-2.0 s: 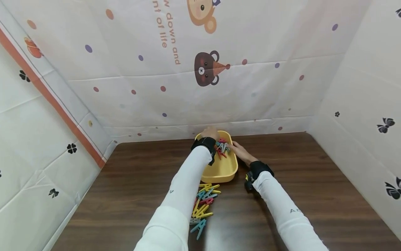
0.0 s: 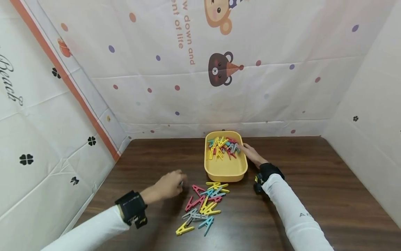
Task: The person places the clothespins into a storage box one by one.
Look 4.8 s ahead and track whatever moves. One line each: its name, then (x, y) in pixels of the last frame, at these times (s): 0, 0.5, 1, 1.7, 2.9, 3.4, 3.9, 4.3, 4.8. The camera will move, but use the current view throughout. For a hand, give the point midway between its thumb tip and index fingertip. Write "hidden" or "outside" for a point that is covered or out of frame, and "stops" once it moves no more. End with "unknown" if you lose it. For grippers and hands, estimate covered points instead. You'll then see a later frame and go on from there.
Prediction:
yellow clothespin: (184, 229) (184, 229) (184, 229) (184, 229) (181, 193) (223, 130) (228, 147) (231, 160) (231, 160)

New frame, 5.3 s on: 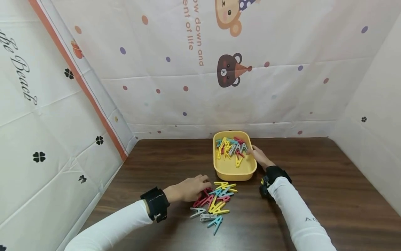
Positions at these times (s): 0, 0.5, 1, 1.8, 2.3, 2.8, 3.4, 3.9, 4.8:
red clothespin: (207, 191) (208, 191) (204, 161) hidden hidden hidden hidden hidden hidden
red clothespin: (198, 202) (198, 202) (198, 202) (198, 202) (198, 202) (198, 202) (196, 199) (195, 185) hidden
left hand: (209, 194) (209, 197) (208, 165) (243, 143) (240, 138) (196, 204) (193, 203) (197, 186) (232, 143)

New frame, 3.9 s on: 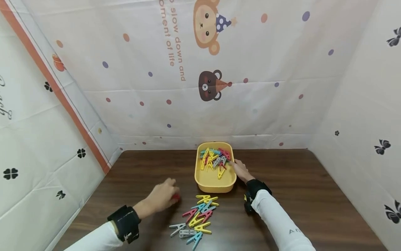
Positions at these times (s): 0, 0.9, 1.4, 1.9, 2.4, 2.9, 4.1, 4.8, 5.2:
gray clothespin: (179, 228) (179, 228) (179, 228) (179, 228) (174, 232) (172, 228) (205, 134) hidden hidden
left hand: (179, 198) (215, 153) (208, 156) (183, 218) (188, 228) (184, 226) (212, 135) (216, 146) (196, 175)

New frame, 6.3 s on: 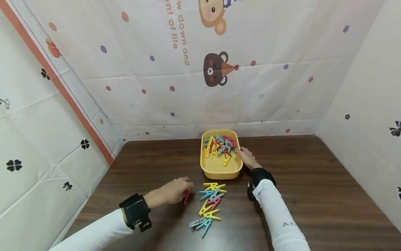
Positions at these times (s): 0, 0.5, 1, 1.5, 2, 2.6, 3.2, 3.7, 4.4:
red clothespin: (186, 195) (200, 129) hidden hidden hidden hidden hidden hidden hidden
gray clothespin: (196, 223) (196, 223) (196, 223) (196, 223) (196, 223) (195, 221) (194, 186) hidden hidden
left hand: (189, 194) (203, 133) (226, 136) (221, 129) (197, 216) (193, 220) (191, 188) unknown

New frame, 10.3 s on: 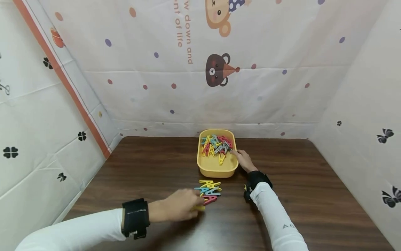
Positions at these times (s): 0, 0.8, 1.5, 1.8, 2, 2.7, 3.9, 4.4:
red clothespin: (211, 199) (211, 199) (211, 199) (212, 198) (213, 196) (209, 212) hidden hidden
left hand: (201, 208) (222, 137) (209, 155) (209, 210) (209, 214) (207, 208) unknown

